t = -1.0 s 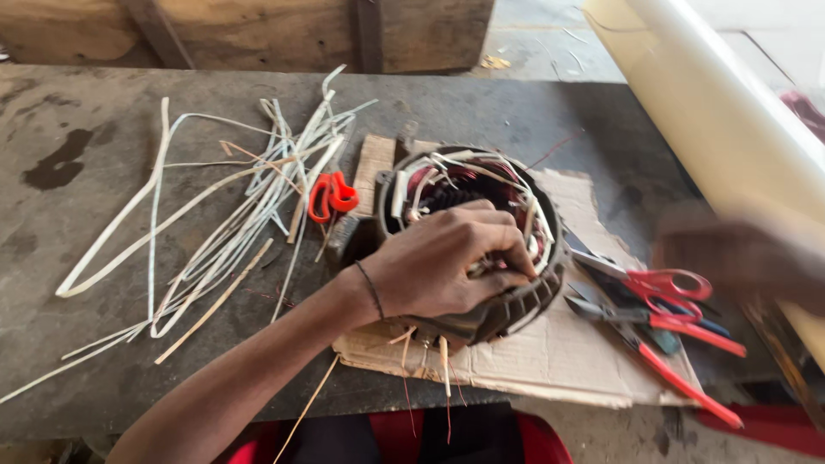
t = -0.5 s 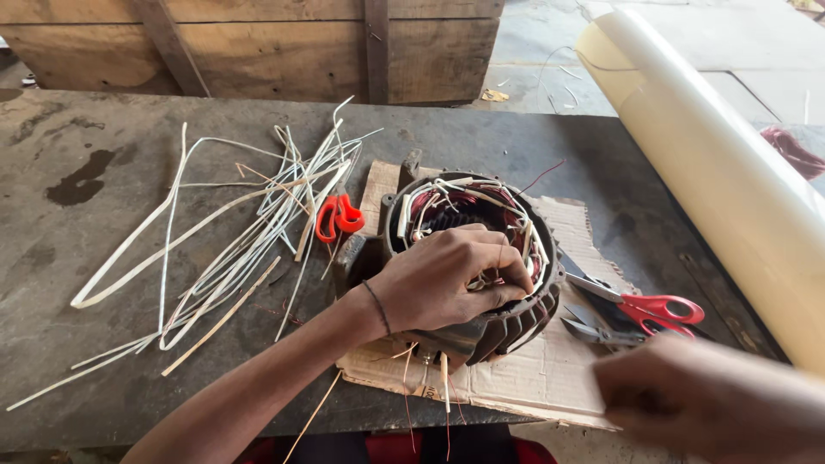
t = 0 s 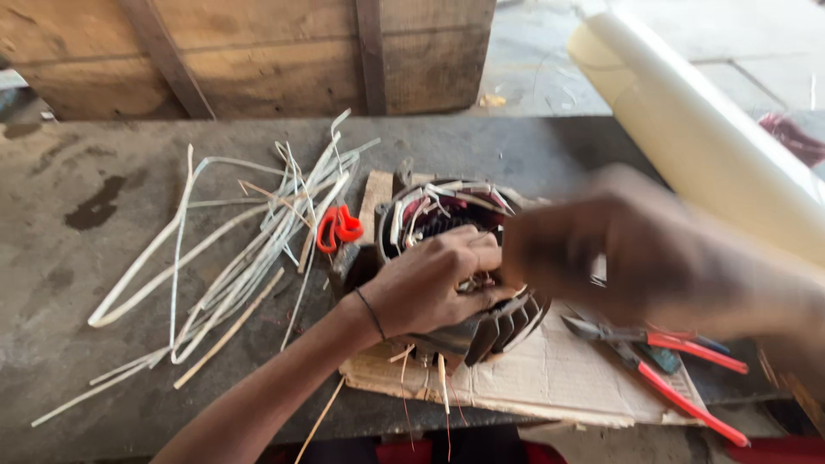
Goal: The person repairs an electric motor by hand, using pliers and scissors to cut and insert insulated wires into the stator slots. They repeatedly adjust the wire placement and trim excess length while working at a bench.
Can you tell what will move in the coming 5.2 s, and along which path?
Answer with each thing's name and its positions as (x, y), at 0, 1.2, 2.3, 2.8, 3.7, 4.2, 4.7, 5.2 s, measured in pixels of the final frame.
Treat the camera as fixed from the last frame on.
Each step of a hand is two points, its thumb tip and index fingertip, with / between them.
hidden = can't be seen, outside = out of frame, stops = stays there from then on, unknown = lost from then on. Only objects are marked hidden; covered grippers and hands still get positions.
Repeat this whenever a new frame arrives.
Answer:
thin copper wire: (508, 276) (505, 254) (508, 295) (508, 296) (499, 300) (513, 293) (531, 292) (528, 286)
left hand: (507, 300)/(505, 286) (498, 251)/(501, 242) (495, 304)/(492, 285) (488, 303)/(486, 291) (487, 301)/(485, 292) (495, 300)/(491, 291) (504, 316)/(493, 296) (500, 302)/(493, 289)
right hand: (554, 270)/(563, 273) (506, 274)/(511, 259) (612, 334)/(621, 304) (602, 307)/(594, 294) (560, 349)/(547, 321) (629, 289)/(640, 256) (662, 321)/(660, 300) (624, 429)/(611, 385)

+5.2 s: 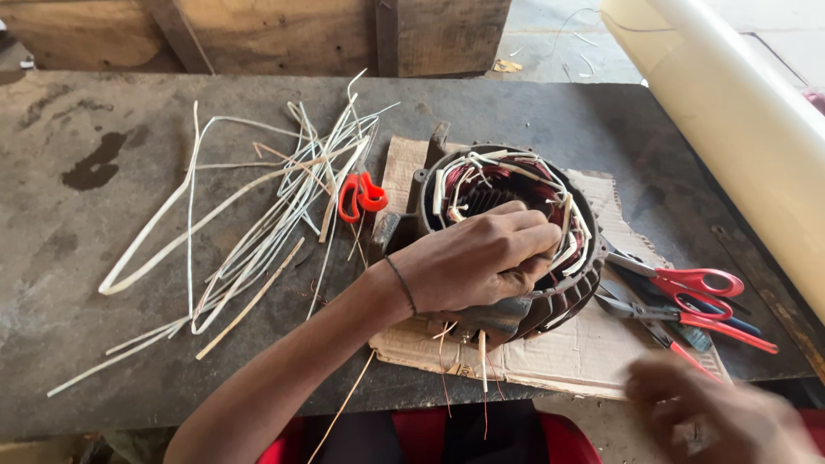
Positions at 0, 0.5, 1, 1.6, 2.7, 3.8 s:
red-handled scissors: (668, 280) (668, 280) (668, 280) (668, 280) (668, 280) (742, 292)
thin copper wire: (554, 260) (536, 283) (551, 260) (538, 260) (508, 244) (533, 229)
left hand: (530, 276)/(525, 264) (525, 275)/(521, 259) (535, 267)/(532, 244) (517, 250)/(526, 243) (500, 238)/(503, 213) (529, 225)/(519, 218)
right hand: (641, 403)/(631, 360) (569, 389)/(567, 359) (730, 271)/(719, 275) (786, 352)/(781, 326) (663, 304)/(660, 260) (737, 303)/(733, 286)

